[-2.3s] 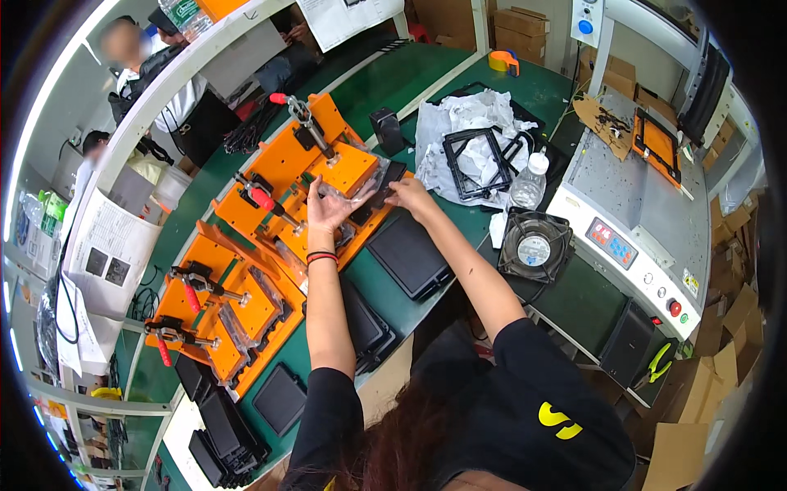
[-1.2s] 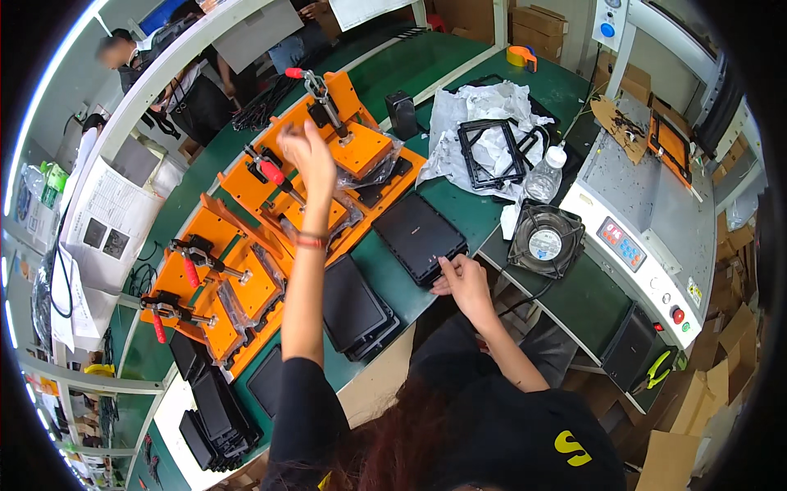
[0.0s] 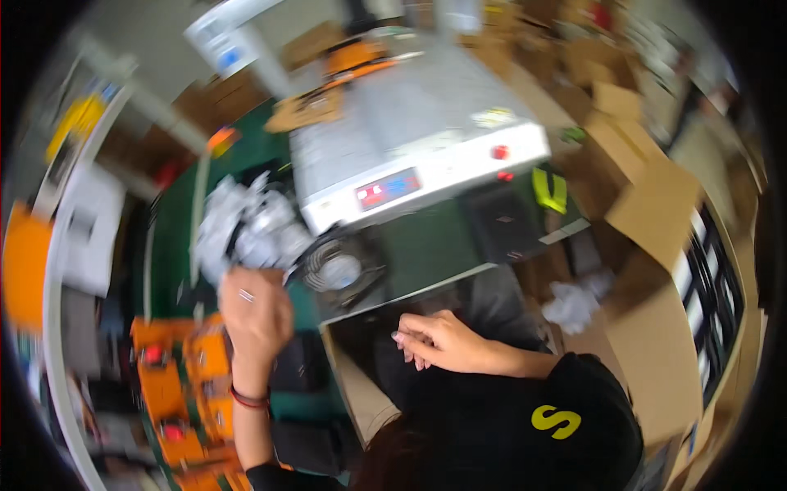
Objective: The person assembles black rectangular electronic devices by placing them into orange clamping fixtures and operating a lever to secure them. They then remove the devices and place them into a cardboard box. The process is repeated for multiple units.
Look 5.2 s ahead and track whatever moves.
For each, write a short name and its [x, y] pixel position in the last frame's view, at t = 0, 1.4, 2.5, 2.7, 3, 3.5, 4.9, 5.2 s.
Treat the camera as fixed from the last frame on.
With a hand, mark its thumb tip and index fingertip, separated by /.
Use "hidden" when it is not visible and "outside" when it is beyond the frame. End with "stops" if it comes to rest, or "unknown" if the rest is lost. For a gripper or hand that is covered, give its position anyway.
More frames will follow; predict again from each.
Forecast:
black rectangular plastic frame: hidden [729, 204] [434, 291] [420, 303] [421, 322] [422, 334] [397, 370] [400, 370]
left hand: [283, 292]/[280, 289] [485, 238]/[493, 246] [447, 209]/[457, 214] [447, 210]/[457, 215] [449, 213]/[458, 218] [450, 214]/[459, 219] [439, 222]/[454, 227] [441, 222]/[454, 227]

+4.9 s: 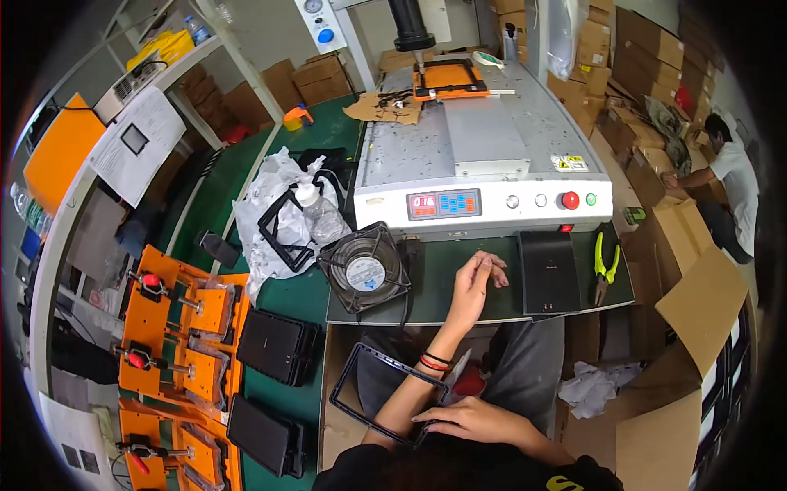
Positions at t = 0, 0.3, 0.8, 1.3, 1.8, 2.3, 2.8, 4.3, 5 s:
black rectangular plastic frame: [449, 76] [449, 76] [449, 76] [449, 76] [449, 76] [449, 76] [449, 76] [340, 214] [387, 278]
black rectangular plastic frame: [389, 394] [392, 396] [394, 395] [393, 394] [392, 394] [394, 394] [397, 395] [507, 73] [464, 87]
left hand: [488, 256]/[501, 267] [490, 257]/[502, 267] [490, 259]/[502, 269] [490, 258]/[503, 269] [492, 259]/[504, 269] [491, 259]/[503, 269] [499, 260]/[502, 259] [405, 301]/[272, 228] [424, 353]/[329, 280]
right hand: [432, 431]/[419, 420] [432, 432]/[417, 420] [434, 433]/[420, 419] [432, 431]/[419, 420] [433, 431]/[421, 423] [433, 431]/[421, 423] [436, 425]/[424, 419] [484, 121]/[475, 127] [472, 136]/[473, 129]

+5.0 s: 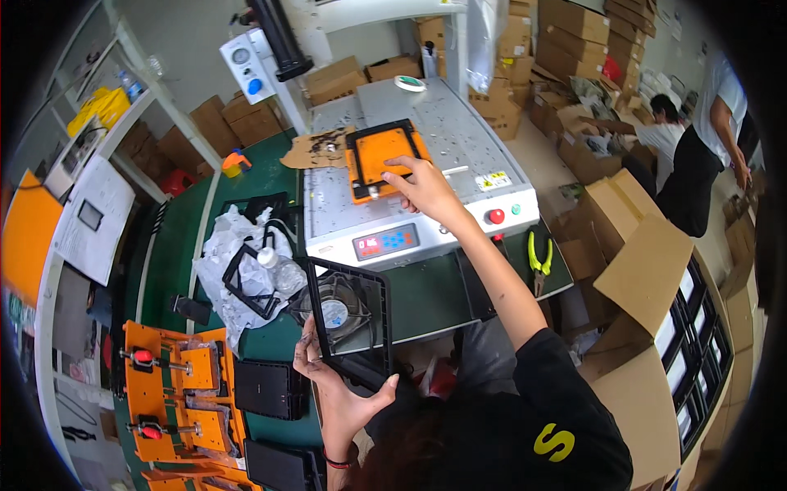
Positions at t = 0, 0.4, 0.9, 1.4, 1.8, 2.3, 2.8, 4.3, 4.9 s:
black rectangular plastic frame: [350, 325] [390, 309] [454, 320] [411, 372] [399, 367] [398, 348] [434, 320] [437, 320] [446, 339]
black rectangular plastic frame: [385, 157] [378, 137] stops
flat black back panel with logo: [484, 282] [484, 282] [484, 282] [484, 282] [484, 282] [496, 281] [450, 304] [442, 315] [447, 338]
left hand: [393, 373]/[305, 335] [417, 358]/[349, 309] [471, 374]/[417, 309] [408, 361]/[462, 358] [350, 374]/[425, 333] [367, 358]/[414, 314] [410, 336]/[444, 291] [404, 339]/[446, 279] [417, 348]/[416, 329]
right hand: [398, 177]/[398, 168] [507, 242]/[523, 215] [503, 304]/[461, 237] [450, 337]/[411, 301] [478, 324]/[505, 298] [502, 317]/[524, 278] [466, 365]/[470, 316] [452, 374]/[461, 325] [462, 333]/[463, 305]

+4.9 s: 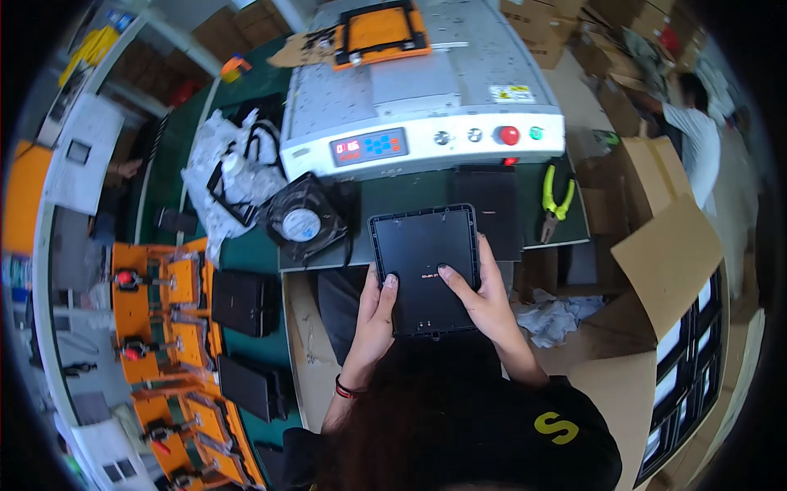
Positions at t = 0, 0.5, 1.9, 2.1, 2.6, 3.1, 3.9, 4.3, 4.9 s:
black rectangular plastic frame: [425, 271] [305, 330] [225, 332] [228, 329] [221, 338] [209, 336] hidden hidden hidden
flat black back panel with logo: [425, 271] [282, 349] [202, 354] [199, 351] [196, 359] [201, 342] hidden hidden hidden
red-handled toggle clamp lever: [130, 352] [130, 352] [130, 352] [132, 349] [90, 341] [132, 352] stops
left hand: [389, 276]/[395, 252] [310, 360]/[284, 338] [136, 329]/[121, 326] [135, 328]/[125, 321] [85, 323]/[90, 315] [114, 355]/[105, 362] [193, 367]/[194, 364] [180, 373]/[186, 362] [167, 362]/[167, 350]
right hand: [443, 269]/[451, 235] [305, 317]/[298, 290] [245, 339]/[244, 339] [248, 337]/[247, 338] [236, 341]/[239, 344] [207, 346]/[211, 345] [199, 345]/[205, 344] [207, 336]/[214, 339] [215, 343]/[226, 348]

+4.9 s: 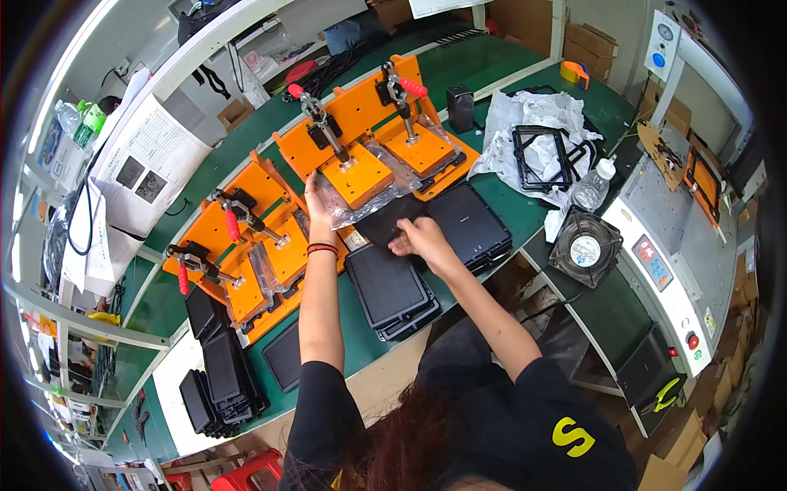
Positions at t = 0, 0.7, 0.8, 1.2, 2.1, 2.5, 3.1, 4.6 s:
assembled black tablet cover: [393, 223] [481, 281] [473, 287] [475, 264] [469, 217] [470, 219] [462, 223] [462, 223]
left hand: [316, 170]/[328, 165] [261, 55]/[292, 40] [338, 99]/[341, 99] [424, 177]/[428, 169] [429, 168]/[441, 181] [434, 179]/[438, 180] [523, 361]/[526, 359] [607, 395]/[626, 373]
right hand: [401, 219]/[399, 232] [506, 319]/[493, 322] [502, 324]/[490, 327] [502, 312]/[491, 311] [493, 259]/[486, 235] [494, 265]/[487, 242] unknown

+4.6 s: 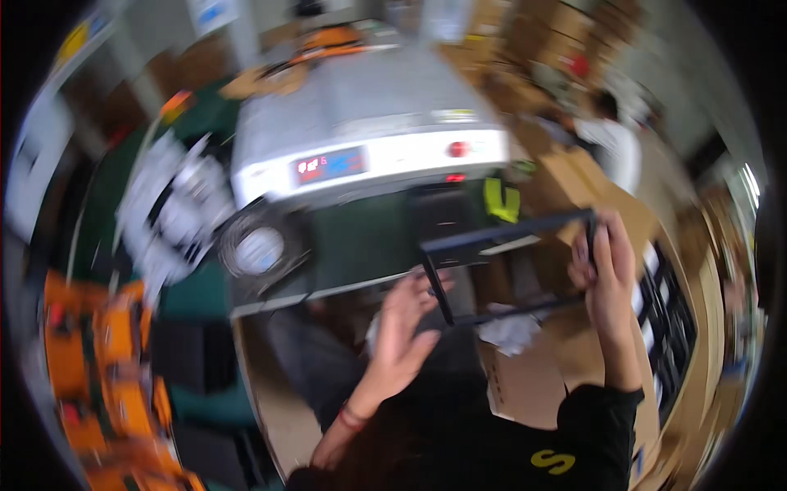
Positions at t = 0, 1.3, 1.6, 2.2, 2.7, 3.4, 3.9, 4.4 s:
black rectangular plastic frame: [510, 266] [385, 357] [380, 362] [383, 349] [418, 267] [350, 265] [358, 260] [389, 258]
left hand: [430, 318]/[421, 275] [359, 338]/[349, 332] [353, 335]/[350, 330] [336, 322]/[345, 322] [373, 213]/[377, 216] [355, 221]/[360, 216] [364, 222]/[370, 222] [375, 222]/[378, 222]
right hand: [601, 228]/[584, 213] [423, 370]/[416, 362] [430, 381]/[416, 374] [435, 364]/[421, 363] [480, 308]/[459, 307] [422, 304]/[401, 294] [433, 301]/[413, 289] [452, 294]/[431, 295]

